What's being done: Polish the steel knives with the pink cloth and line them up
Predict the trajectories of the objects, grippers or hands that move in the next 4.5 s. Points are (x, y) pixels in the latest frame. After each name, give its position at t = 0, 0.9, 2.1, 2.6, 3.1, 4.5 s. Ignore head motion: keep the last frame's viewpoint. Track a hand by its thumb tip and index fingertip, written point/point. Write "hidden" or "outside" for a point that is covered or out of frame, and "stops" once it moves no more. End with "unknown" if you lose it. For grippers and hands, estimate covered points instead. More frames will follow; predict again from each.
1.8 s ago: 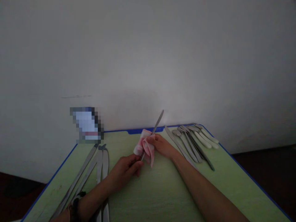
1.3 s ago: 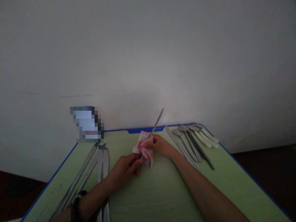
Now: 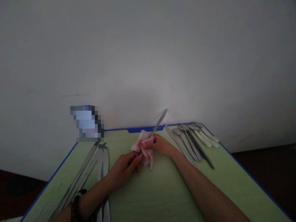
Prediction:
right hand: (142, 146)/(144, 150) (139, 147)/(141, 150) (141, 139)/(145, 147) (143, 137)/(143, 145) (143, 138)/(145, 145) (141, 140)/(145, 147)

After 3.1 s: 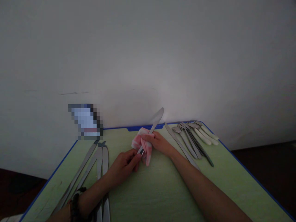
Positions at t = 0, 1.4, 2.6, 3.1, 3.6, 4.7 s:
left hand: (141, 154)/(137, 166) (144, 159)/(139, 163) (144, 160)/(137, 167) (143, 160)/(138, 169) (143, 160)/(138, 168) (140, 158)/(139, 166)

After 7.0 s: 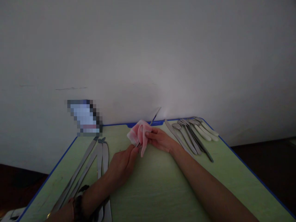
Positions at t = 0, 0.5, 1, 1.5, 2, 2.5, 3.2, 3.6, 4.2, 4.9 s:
pink and white cloth: (140, 136) (144, 134) (145, 136) (147, 134) (149, 131) (146, 136) (146, 135) (148, 133) (148, 133) (147, 135)
steel table knife: (144, 136) (143, 137) (144, 140) (143, 141) (143, 143) (143, 144) (142, 147) stops
left hand: (135, 148)/(136, 157) (137, 151)/(135, 158) (138, 152)/(136, 160) (138, 152)/(135, 162) (139, 153)/(135, 162) (138, 157)/(136, 161) (140, 156)/(135, 164) stops
right hand: (146, 134)/(143, 131) (146, 128)/(144, 131) (146, 128)/(143, 130) (148, 124)/(145, 127) (152, 120)/(149, 124) (146, 127)/(143, 133) (146, 126)/(142, 132) (148, 123)/(145, 126) (147, 124)/(144, 129) (146, 125)/(144, 131)

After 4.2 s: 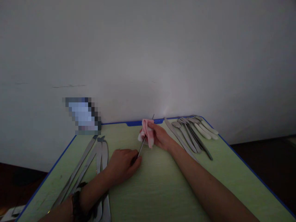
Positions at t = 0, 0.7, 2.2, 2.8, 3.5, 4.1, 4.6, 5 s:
pink and white cloth: (147, 132) (146, 134) (153, 127) (149, 128) (154, 125) (149, 132) (139, 142) (150, 143)
steel table knife: (142, 146) (141, 147) (143, 152) (140, 151) (141, 151) (129, 144) (129, 143) (152, 155)
left hand: (140, 156)/(134, 164) (140, 156)/(134, 162) (140, 161)/(134, 167) (140, 157)/(134, 167) (138, 161)/(137, 165) (131, 146)/(129, 157) (133, 143)/(133, 153) (159, 159)/(153, 172)
right hand: (147, 122)/(143, 127) (146, 124)/(143, 129) (155, 114)/(153, 120) (151, 119)/(146, 125) (155, 113)/(152, 119) (145, 124)/(144, 122) (142, 149)/(139, 137) (159, 173)/(153, 173)

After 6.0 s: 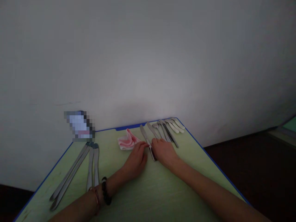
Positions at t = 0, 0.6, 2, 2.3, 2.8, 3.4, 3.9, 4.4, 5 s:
pink and white cloth: (128, 141) (128, 141) (128, 141) (128, 141) (128, 141) (128, 141) (125, 137) (127, 135) (128, 133)
steel table knife: (149, 143) (153, 140) (155, 137) stops
steel table knife: (96, 170) (96, 170) (96, 170) (93, 172) (96, 167) (101, 164) (105, 165) (106, 155) (114, 149)
steel table knife: (90, 170) (90, 170) (90, 170) (87, 191) (77, 179) (77, 166) stops
left hand: (146, 153)/(149, 145) (155, 147)/(153, 137) (106, 159)/(103, 151) (100, 161)/(98, 147) (90, 165)/(89, 152) (98, 168)/(98, 166) (102, 173)/(100, 175) (110, 157)/(107, 164) (112, 145)/(117, 149)
right hand: (153, 144)/(153, 143) (161, 150)/(156, 140) (125, 154)/(125, 139) (126, 153)/(126, 140) (126, 154)/(127, 141) (124, 150)/(124, 138) (124, 149)/(127, 136) (124, 143)/(123, 138) (129, 134)/(130, 133)

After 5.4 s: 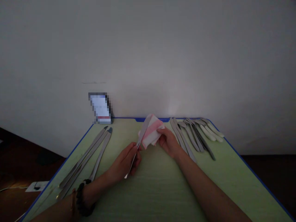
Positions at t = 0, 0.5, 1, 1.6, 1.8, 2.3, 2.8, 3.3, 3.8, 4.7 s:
pink and white cloth: (152, 131) (159, 130) (158, 132) (161, 128) (157, 128) (153, 127) (152, 131) (159, 128) (151, 131) (152, 133)
steel table knife: (138, 146) (144, 146) (146, 150) (147, 148) (144, 143) (146, 142) (147, 147) (146, 143) (145, 146) (145, 146)
left hand: (139, 145)/(141, 151) (142, 151)/(146, 155) (144, 157)/(146, 160) (144, 156)/(147, 152) (142, 151)/(145, 146) (143, 151)/(146, 147) (145, 156)/(148, 154) (144, 152)/(146, 149) (145, 154)/(148, 152) (144, 152)/(146, 153)
right hand: (157, 130)/(156, 127) (162, 123)/(157, 125) (159, 123)/(150, 127) (164, 120)/(158, 120) (160, 122)/(158, 123) (161, 122)/(159, 121) (158, 124)/(157, 125) (166, 120)/(164, 120) (157, 124)/(155, 122) (158, 123)/(154, 130)

